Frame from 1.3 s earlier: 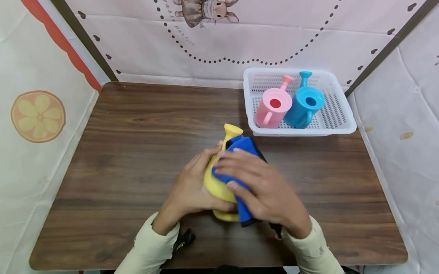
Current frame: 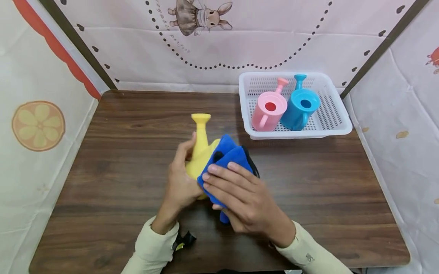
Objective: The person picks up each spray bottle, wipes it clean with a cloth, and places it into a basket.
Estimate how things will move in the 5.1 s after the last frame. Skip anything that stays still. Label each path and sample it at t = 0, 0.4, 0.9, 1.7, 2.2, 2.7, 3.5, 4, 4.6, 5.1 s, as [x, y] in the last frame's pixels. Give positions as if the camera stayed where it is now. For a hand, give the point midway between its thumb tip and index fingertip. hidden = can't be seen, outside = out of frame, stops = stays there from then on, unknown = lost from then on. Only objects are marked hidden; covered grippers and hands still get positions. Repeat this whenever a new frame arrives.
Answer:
yellow watering can: [202, 160] [214, 181] [202, 162] [203, 168] [213, 170] [219, 199] [221, 203] [223, 207] [209, 175] [202, 164]
blue cloth with black trim: [226, 169] [243, 172] [232, 177] [234, 170] [236, 172] [253, 160] [238, 168] [238, 170] [227, 182] [227, 176]
left hand: [203, 159] [208, 174] [192, 159] [197, 164] [208, 167] [217, 198] [220, 201] [219, 209] [212, 177] [207, 169]
right hand: [203, 190] [225, 158] [217, 169] [221, 151] [228, 153] [236, 137] [224, 141] [221, 146] [217, 180] [209, 185]

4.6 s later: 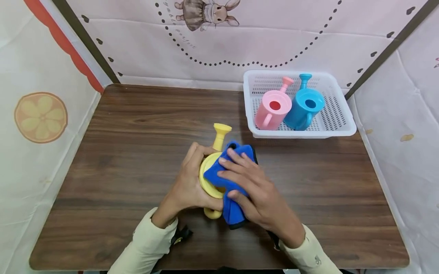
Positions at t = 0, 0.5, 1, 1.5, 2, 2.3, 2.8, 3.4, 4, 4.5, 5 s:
yellow watering can: [213, 174] [206, 162] [201, 160] [203, 161] [202, 159] [206, 159] [206, 158] [201, 161] [204, 163] [206, 161] [205, 172]
blue cloth with black trim: [231, 181] [231, 174] [227, 179] [229, 193] [237, 169] [223, 212] [223, 206] [224, 171] [231, 174] [223, 180] [221, 186]
left hand: [215, 175] [211, 167] [211, 168] [213, 164] [215, 164] [214, 162] [213, 162] [191, 144] [188, 146] [195, 141] [200, 148]
right hand: [221, 179] [212, 183] [210, 189] [215, 183] [218, 185] [215, 189] [213, 185] [211, 177] [223, 146] [197, 190] [197, 205]

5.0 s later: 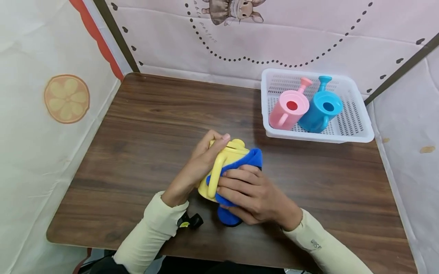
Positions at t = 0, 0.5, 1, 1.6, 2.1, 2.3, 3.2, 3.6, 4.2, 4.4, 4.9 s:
yellow watering can: [221, 165] [221, 163] [223, 170] [229, 149] [226, 148] [225, 153] [217, 138] [225, 135] [221, 138] [218, 138] [224, 145]
blue cloth with black trim: [237, 179] [240, 173] [249, 169] [248, 169] [247, 170] [245, 172] [239, 167] [240, 171] [245, 163] [246, 162] [255, 167]
left hand: [218, 142] [223, 139] [223, 139] [209, 125] [212, 126] [216, 126] [216, 126] [199, 110] [200, 127] [200, 126] [211, 135]
right hand: [212, 195] [220, 187] [223, 182] [223, 190] [227, 174] [229, 170] [217, 170] [233, 157] [244, 143] [240, 149] [250, 145]

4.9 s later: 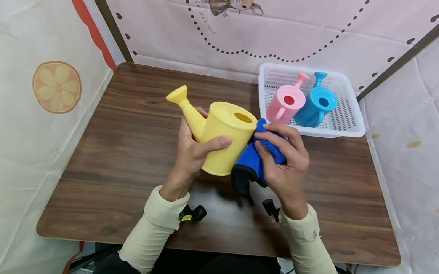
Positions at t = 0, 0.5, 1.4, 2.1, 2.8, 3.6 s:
yellow watering can: [225, 137] [236, 126] [236, 142] [234, 151] [236, 154] [227, 130]
blue cloth with black trim: [255, 160] [261, 157] [269, 147] [255, 167] [277, 162] [244, 163]
left hand: [212, 127] [215, 115] [227, 135] [232, 155] [219, 152] [204, 128]
right hand: [251, 138] [259, 142] [254, 144] [238, 134] [255, 123] [255, 139]

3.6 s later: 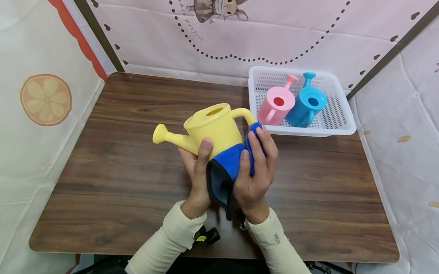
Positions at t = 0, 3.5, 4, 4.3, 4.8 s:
yellow watering can: [214, 133] [240, 108] [258, 71] [269, 71] [281, 75]
blue cloth with black trim: [232, 166] [236, 176] [265, 176] [268, 177] [263, 176]
left hand: [191, 132] [233, 109] [247, 66] [257, 71] [267, 86]
right hand: [241, 141] [245, 162] [277, 164] [282, 166] [269, 160]

